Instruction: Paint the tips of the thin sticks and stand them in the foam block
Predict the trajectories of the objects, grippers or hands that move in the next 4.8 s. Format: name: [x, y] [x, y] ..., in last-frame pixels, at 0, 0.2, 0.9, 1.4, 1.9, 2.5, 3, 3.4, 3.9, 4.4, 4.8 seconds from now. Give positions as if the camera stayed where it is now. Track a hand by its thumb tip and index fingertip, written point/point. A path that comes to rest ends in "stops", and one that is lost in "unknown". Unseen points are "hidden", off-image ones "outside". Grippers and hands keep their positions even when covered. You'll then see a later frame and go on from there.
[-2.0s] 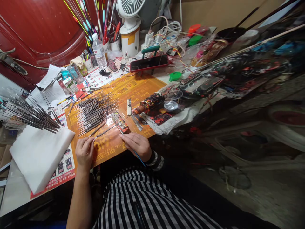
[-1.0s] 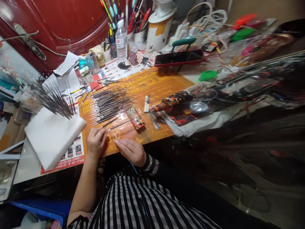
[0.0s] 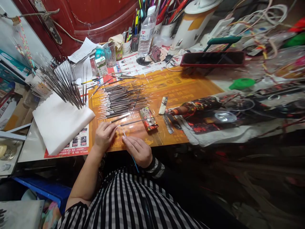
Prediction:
blue-handled paintbrush: [132, 153] [131, 152] [131, 153] [131, 152] [131, 152] [131, 151] [133, 155] [133, 156] [133, 155] [135, 156] [282, 160]
thin dark stick with pale tip: [130, 123] [130, 124] [130, 124] [130, 124] [130, 124] [130, 124] [129, 123] [120, 118] [119, 119] [118, 118] [121, 113]
left hand: [116, 128]/[118, 126] [116, 128]/[118, 126] [116, 128]/[118, 127] [116, 128]/[117, 127] [116, 128]/[118, 126] [116, 128]/[118, 127] [115, 128]/[117, 126] [110, 125]/[111, 125] [108, 124]/[110, 125] [108, 124]/[110, 125] [108, 123]/[109, 120]
right hand: [127, 145]/[122, 138] [127, 145]/[122, 138] [127, 146]/[123, 138] [127, 146]/[122, 138] [128, 145]/[122, 137] [128, 146]/[123, 138] [128, 147]/[124, 141] [128, 148]/[123, 142] [128, 148]/[123, 142] [129, 148]/[124, 142] [258, 141]/[245, 128]

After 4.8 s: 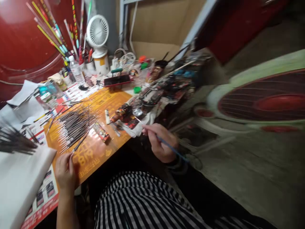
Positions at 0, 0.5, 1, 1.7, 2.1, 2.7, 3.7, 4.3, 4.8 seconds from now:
blue-handled paintbrush: [160, 139] [161, 108] [159, 108] [173, 113] [145, 145] [107, 174] [99, 176] stops
thin dark stick with pale tip: [81, 141] [84, 143] [85, 144] [85, 145] [86, 144] [89, 146] stops
left hand: [72, 157]/[73, 153] [74, 154]/[73, 152] [75, 155]/[74, 152] [75, 156]/[75, 153] [74, 157]/[76, 153] [79, 156]/[81, 153] [81, 157]/[82, 155] stops
right hand: [150, 132]/[142, 126] [149, 107]/[144, 111] [147, 109]/[142, 111] [159, 110]/[153, 112] [134, 141]/[127, 139] [100, 169]/[91, 164] [96, 171]/[87, 167] stops

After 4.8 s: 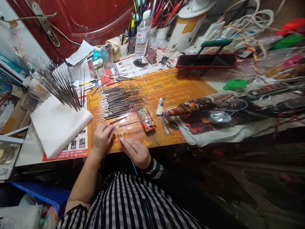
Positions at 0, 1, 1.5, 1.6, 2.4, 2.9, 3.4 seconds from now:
blue-handled paintbrush: [129, 154] [132, 159] [132, 160] [132, 160] [132, 160] [134, 156] [165, 162]
thin dark stick with pale tip: [128, 124] [82, 102] [72, 101] [73, 100] [75, 100] hidden hidden
left hand: [114, 129]/[116, 127] [84, 116]/[84, 117] [72, 114]/[73, 115] [72, 114]/[74, 114] [74, 116]/[76, 115] [96, 123]/[97, 124] [103, 123]/[104, 124]
right hand: [125, 147]/[121, 139] [125, 149]/[122, 145] [125, 150]/[122, 146] [126, 150]/[122, 146] [126, 151]/[121, 146] [127, 148]/[122, 142] [152, 148]/[152, 140]

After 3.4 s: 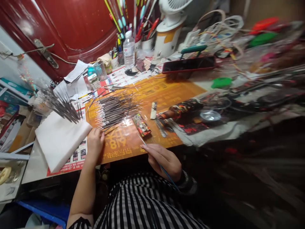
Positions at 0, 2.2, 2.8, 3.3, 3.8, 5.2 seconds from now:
blue-handled paintbrush: [161, 167] [177, 142] [173, 141] [173, 141] [155, 149] [155, 149]
thin dark stick with pale tip: [113, 127] hidden [123, 128] stops
right hand: [149, 154]/[145, 147] [165, 134]/[157, 128] [164, 135]/[163, 125] [165, 135]/[164, 126] [148, 143]/[146, 135] [147, 143]/[144, 135]

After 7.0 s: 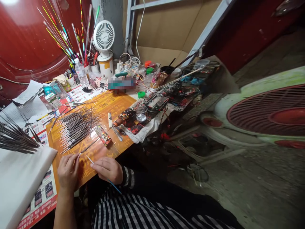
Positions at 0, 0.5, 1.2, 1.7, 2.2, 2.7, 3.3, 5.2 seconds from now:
blue-handled paintbrush: [104, 176] [100, 181] [99, 181] [99, 181] [99, 181] [99, 181] [105, 186] [140, 151]
thin dark stick with pale tip: [89, 146] [92, 149] [91, 150] [92, 150] [91, 150] [91, 151] [72, 151] hidden
left hand: [78, 158]/[80, 155] [80, 160]/[82, 157] [81, 160]/[82, 158] [81, 160]/[82, 159] [81, 160]/[82, 158] [81, 160]/[82, 158] [59, 166]/[61, 162] unknown
right hand: [97, 171]/[90, 166] [96, 175]/[87, 171] [96, 174]/[87, 169] [95, 174]/[87, 169] [96, 174]/[87, 170] [96, 174]/[86, 170] [98, 178]/[90, 176] [130, 149]/[122, 142]

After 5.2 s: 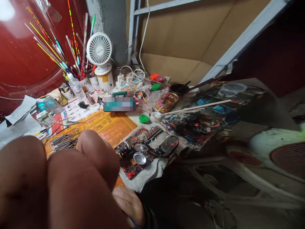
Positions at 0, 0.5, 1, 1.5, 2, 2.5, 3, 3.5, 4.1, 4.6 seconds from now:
blue-handled paintbrush: [131, 219] [127, 214] [125, 210] [122, 204] [122, 206] [122, 204] [120, 204] stops

